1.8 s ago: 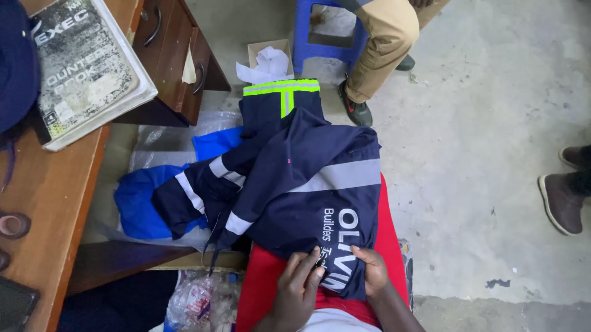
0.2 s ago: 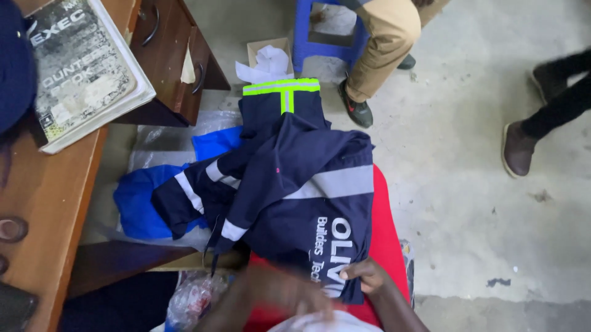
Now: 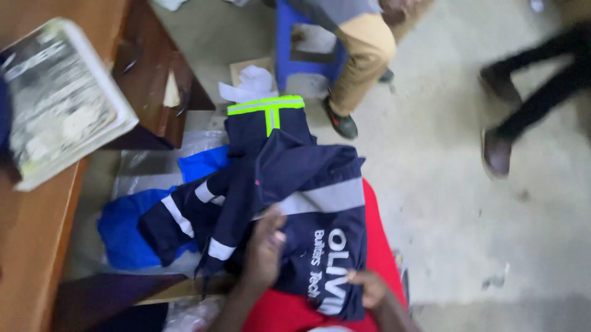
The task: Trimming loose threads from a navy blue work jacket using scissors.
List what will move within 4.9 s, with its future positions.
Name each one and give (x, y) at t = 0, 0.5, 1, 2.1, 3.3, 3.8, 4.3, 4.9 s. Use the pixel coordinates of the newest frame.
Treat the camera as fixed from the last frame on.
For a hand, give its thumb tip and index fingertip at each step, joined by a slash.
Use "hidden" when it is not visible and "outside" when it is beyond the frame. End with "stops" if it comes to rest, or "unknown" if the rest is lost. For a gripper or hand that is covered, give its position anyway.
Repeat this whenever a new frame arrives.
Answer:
left hand: (282, 236)/(288, 217) (280, 255)/(279, 238) (307, 271)/(305, 244) (302, 265)/(302, 248) (301, 261)/(301, 247) stops
right hand: (346, 276)/(326, 265) (344, 251)/(327, 249) (343, 251)/(325, 253) (342, 253)/(324, 248) (339, 256)/(324, 249) (340, 257)/(324, 250) (341, 258)/(324, 250) (339, 262)/(323, 254)

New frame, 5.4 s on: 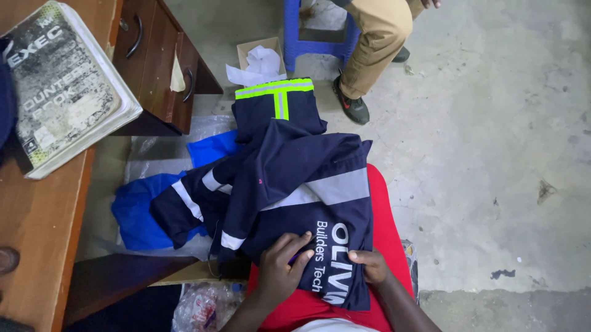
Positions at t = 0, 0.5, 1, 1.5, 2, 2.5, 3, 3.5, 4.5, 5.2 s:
right hand: (350, 256)/(335, 244) (352, 256)/(335, 242) (352, 257)/(335, 243) (352, 257)/(335, 243) (351, 255)/(334, 240) (351, 254)/(335, 242) (346, 253)/(336, 232) stops

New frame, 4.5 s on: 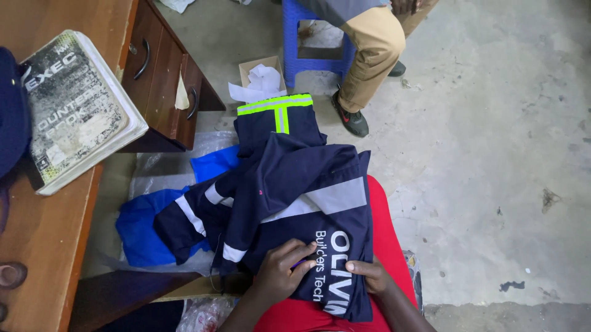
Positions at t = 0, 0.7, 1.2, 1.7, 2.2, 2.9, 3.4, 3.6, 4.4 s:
small purple thread scissors: (298, 265) (301, 262) (307, 267) (313, 272) (318, 277) (316, 275) (315, 276) (316, 274) (320, 267)
left hand: (314, 260)/(317, 245) (316, 259)/(319, 244) (315, 255)/(319, 245) (314, 253)/(318, 246) (332, 276)/(328, 257) (328, 269)/(319, 255) stops

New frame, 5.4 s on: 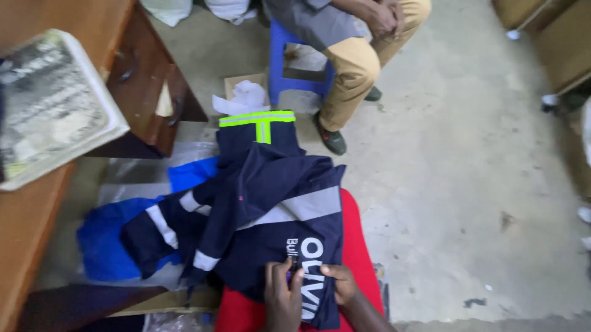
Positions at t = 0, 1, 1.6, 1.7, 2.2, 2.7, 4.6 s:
navy blue work jacket: (259, 219) (261, 222) (259, 219) (259, 219) (256, 219) (256, 218) (248, 268)
small purple thread scissors: (290, 275) (291, 269) (275, 258) (272, 256) (269, 257) (266, 255) hidden
left hand: (299, 271)/(293, 264) (296, 270)/(294, 262) (286, 259)/(285, 242) (282, 256)/(282, 241) (281, 254)/(283, 241) (281, 249)/(283, 240) outside
right hand: (323, 271)/(306, 264) (324, 272)/(304, 260) (329, 275)/(308, 260) (331, 274)/(309, 259) (331, 275)/(310, 260) (330, 274)/(309, 259) (326, 285)/(315, 288)

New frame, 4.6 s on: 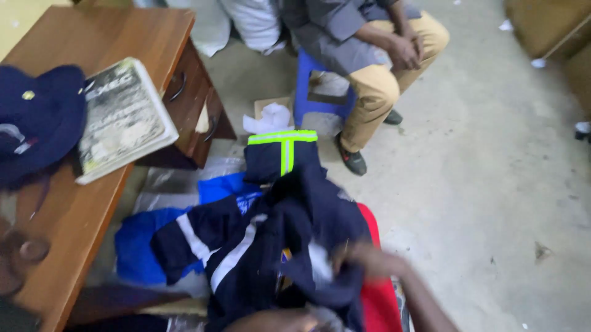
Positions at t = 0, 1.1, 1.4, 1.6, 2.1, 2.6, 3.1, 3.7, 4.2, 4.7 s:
navy blue work jacket: (277, 254) (293, 236) (323, 227) (311, 254) (302, 255) (305, 241) (306, 235) (305, 238) (304, 240) (302, 243)
small purple thread scissors: hidden hidden (339, 267) (334, 253) (326, 229) (320, 213) (340, 241) (343, 239) (341, 237) (343, 233)
left hand: outside (286, 189)/(296, 176) (338, 259)/(333, 263) (344, 295)/(325, 301) (347, 322)/(347, 324) (320, 213)/(325, 213) (347, 246)/(340, 224) (351, 242)/(338, 222) stops
right hand: (348, 267)/(338, 273) (335, 271)/(332, 269) (448, 218)/(439, 221) (400, 323)/(370, 309) (343, 256)/(334, 259) (386, 250)/(375, 241) (382, 250)/(368, 241) (381, 253)/(363, 243) (379, 255)/(358, 246) (376, 258)/(354, 249)

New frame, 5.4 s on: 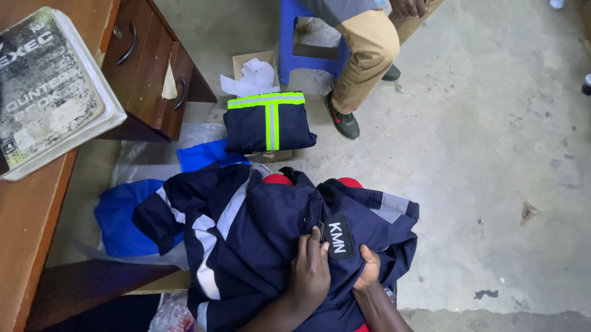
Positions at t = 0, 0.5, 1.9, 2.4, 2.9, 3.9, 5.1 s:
small purple thread scissors: (321, 235) (320, 237) (307, 244) (306, 241) (309, 241) (319, 236) (308, 232)
left hand: (327, 245)/(319, 229) (326, 242)/(318, 227) (320, 250)/(324, 231) (317, 249)/(325, 230) (320, 249)/(327, 230) (319, 240)/(325, 225) (322, 238)/(325, 219)
right hand: (363, 247)/(340, 238) (364, 245)/(341, 237) (354, 240)/(337, 233) (354, 240)/(339, 232) (354, 241)/(338, 234) (353, 244)/(337, 237) (358, 247)/(338, 236)

